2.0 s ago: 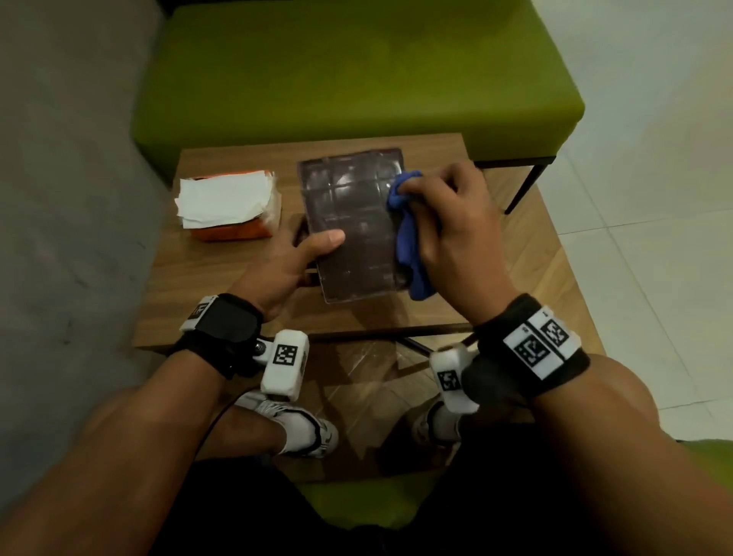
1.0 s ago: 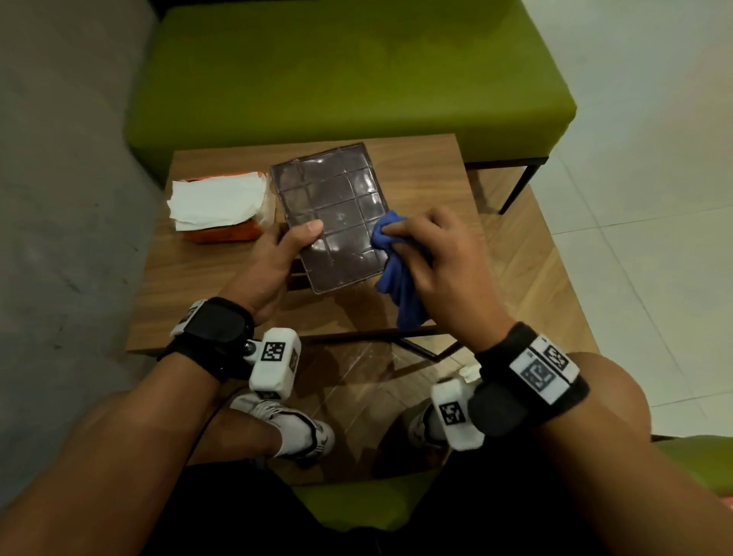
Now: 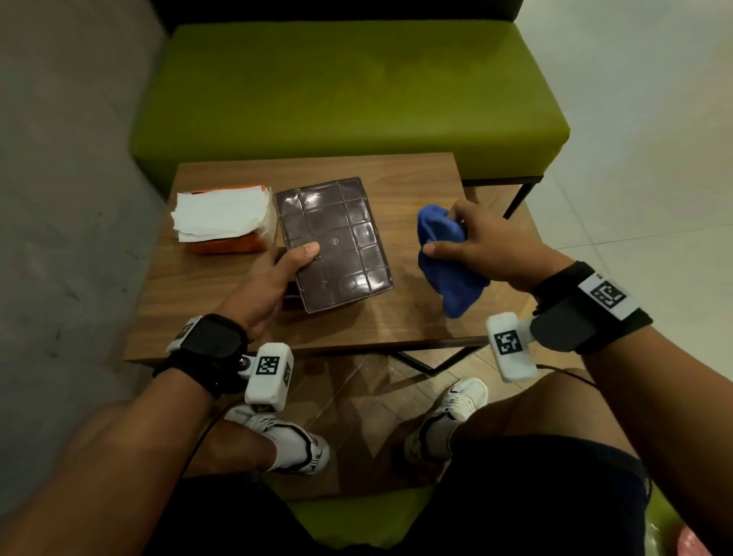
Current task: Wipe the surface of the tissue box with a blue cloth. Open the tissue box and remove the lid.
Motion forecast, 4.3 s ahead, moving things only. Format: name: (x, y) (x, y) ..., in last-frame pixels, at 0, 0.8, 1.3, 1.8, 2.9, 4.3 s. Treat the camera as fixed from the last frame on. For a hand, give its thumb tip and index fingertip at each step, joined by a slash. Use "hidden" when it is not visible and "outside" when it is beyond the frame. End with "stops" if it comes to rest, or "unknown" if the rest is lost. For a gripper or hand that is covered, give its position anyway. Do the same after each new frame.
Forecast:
brown tissue box lid: (333, 244) (341, 244) (339, 245) (335, 237) (338, 233) (389, 230)
blue cloth: (449, 261) (435, 255) (437, 236) (445, 218) stops
left hand: (317, 246)/(317, 239) (329, 229)/(329, 243) (334, 226)/(332, 238) (300, 187)/(295, 193) (316, 278)/(301, 230) (333, 241)/(324, 228)
right hand: (423, 247)/(446, 237) (426, 244)/(416, 219) (435, 210)/(422, 196) (381, 209)/(379, 207) (376, 248)/(380, 220) (454, 234)/(453, 229)

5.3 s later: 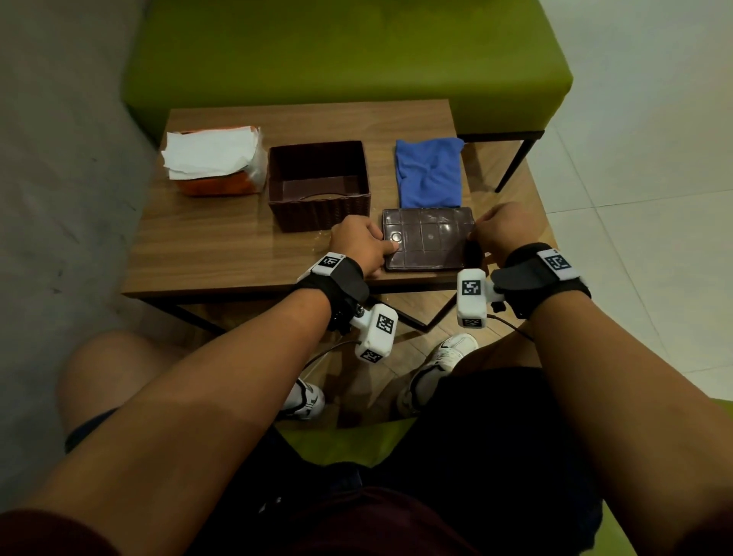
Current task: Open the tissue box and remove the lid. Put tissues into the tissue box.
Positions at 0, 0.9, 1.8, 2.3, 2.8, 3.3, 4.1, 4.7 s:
brown tissue box lid: (427, 238) (417, 263) stops
stack of white tissues: (211, 152) (211, 152) (203, 160) (197, 152) (181, 121) (200, 97) (277, 184) (285, 155)
left hand: (394, 244)/(382, 243) (176, 138)/(177, 143) (198, 172)/(198, 162) (197, 167)/(192, 157) (186, 138)/(177, 136) (164, 73)/(181, 70) (265, 134)/(277, 127) (237, 141)/(244, 138)
right hand: (476, 237)/(478, 235) (224, 121)/(229, 128) (215, 167)/(216, 152) (213, 148)/(216, 150) (203, 128)/(206, 122) (205, 51)/(216, 70) (278, 147)/(277, 151) (311, 137)/(317, 128)

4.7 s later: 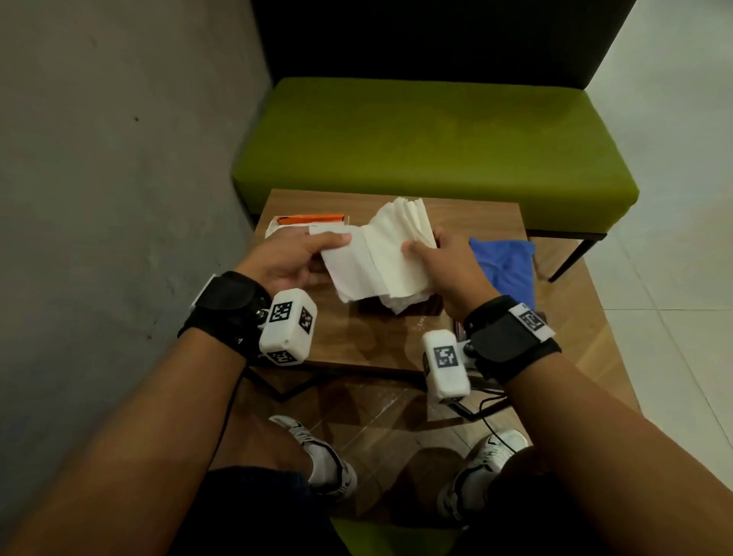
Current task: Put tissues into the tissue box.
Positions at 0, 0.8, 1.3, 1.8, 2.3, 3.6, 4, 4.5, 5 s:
stack of white tissues: (384, 254) (385, 246) (363, 244) (371, 236) (372, 247) (392, 260) (393, 277) (395, 259) (390, 258)
left hand: (348, 241)/(350, 236) (349, 212)/(346, 221) (363, 233)/(360, 238) (349, 231)/(386, 231) (355, 244)/(378, 238) (379, 242)/(384, 235) (387, 251)/(391, 240) (378, 241)/(385, 256) (366, 243)/(373, 250)
right hand: (410, 243)/(413, 233) (392, 248)/(386, 240) (415, 226)/(408, 236) (370, 249)/(382, 247) (391, 239)/(396, 245) (410, 218)/(389, 241) (396, 238)/(388, 246) (405, 253)/(404, 240) (431, 230)/(409, 244)

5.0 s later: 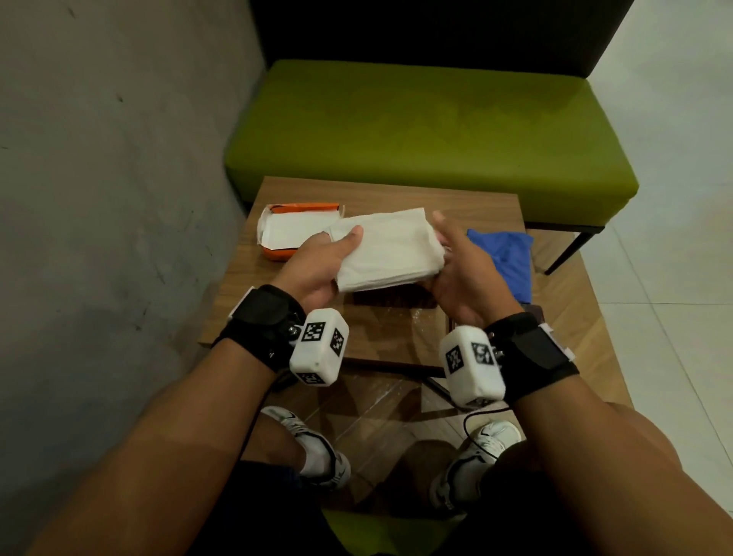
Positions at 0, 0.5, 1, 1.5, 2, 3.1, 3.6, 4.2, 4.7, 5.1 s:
stack of white tissues: (386, 249) (383, 259) (383, 252) (391, 255) (402, 234) (393, 251) (402, 263) (397, 264) (395, 268) (388, 270)
left hand: (361, 234)/(369, 240) (368, 229)/(373, 242) (368, 221)/(375, 229) (366, 219)/(377, 231) (362, 228)/(369, 229) (364, 247)/(366, 232) (380, 278)/(378, 263) (379, 274)/(389, 257) (378, 270)/(389, 261) (366, 222)/(367, 221)
right hand: (429, 221)/(406, 235) (446, 204)/(396, 247) (470, 200)/(402, 231) (416, 235)/(418, 231) (438, 238)/(438, 218) (415, 247)/(431, 235) (412, 248)/(434, 236) (413, 275)/(412, 258) (414, 273)/(412, 266) (418, 237)/(413, 241)

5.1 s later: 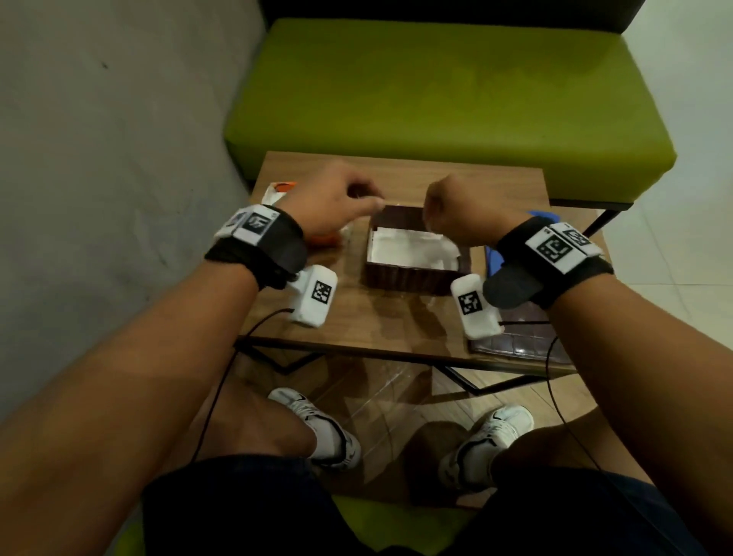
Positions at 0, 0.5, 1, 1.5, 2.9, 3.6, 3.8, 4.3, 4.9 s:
stack of white tissues: (305, 209) (305, 209) (295, 214) (293, 211) (384, 210) (404, 235) (412, 253) (407, 242) (416, 264)
left hand: (379, 203)/(379, 202) (292, 215)/(297, 211) (292, 223)/(293, 217) (297, 232)/(298, 206) (340, 192)/(350, 196) (384, 214)/(388, 202) (400, 222)/(403, 207) (374, 177)/(395, 189) (381, 152)/(371, 174)
right hand: (436, 218)/(430, 223) (347, 188)/(345, 194) (311, 227)/(318, 212) (314, 208)/(316, 207) (427, 175)/(417, 190) (432, 144)/(423, 174) (404, 186)/(405, 212) (423, 170)/(410, 197) (401, 192)/(392, 220)

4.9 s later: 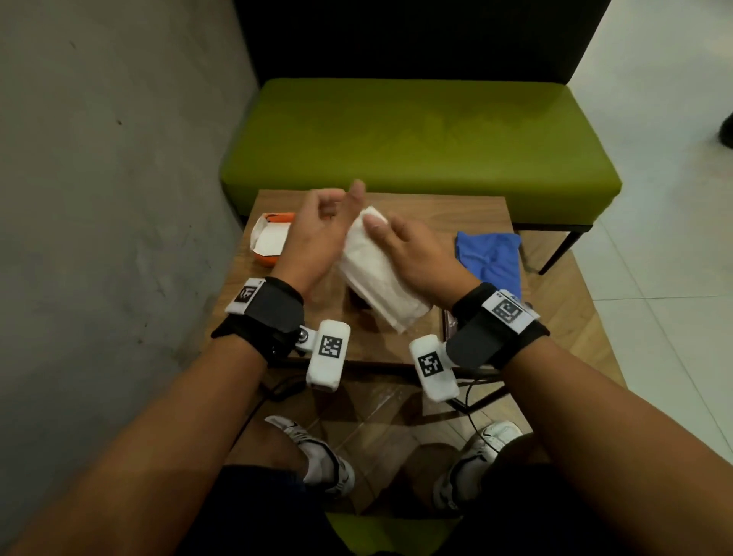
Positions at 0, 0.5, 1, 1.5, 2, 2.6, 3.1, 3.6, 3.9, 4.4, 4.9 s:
stack of white tissues: (381, 269) (370, 269) (374, 268) (376, 267) (378, 260) (393, 257) (393, 265) (392, 265) (392, 267) (374, 273) (374, 273)
left hand: (353, 184)/(347, 203) (356, 243)/(363, 245) (339, 241)/(350, 258) (337, 244)/(347, 257) (341, 230)/(339, 258) (365, 233)/(358, 243) (371, 251)/(364, 247) (374, 276)/(374, 252) (370, 281)/(371, 256) (287, 229)/(290, 230) (284, 255)/(285, 244)
right hand: (372, 216)/(366, 239) (362, 230)/(375, 265) (399, 225)/(412, 250) (414, 221)/(405, 258) (417, 224)/(417, 259) (425, 251)/(435, 255) (429, 263)/(437, 253) (433, 265)/(427, 263) (428, 272)/(421, 267) (344, 220)/(338, 224) (291, 256)/(299, 238)

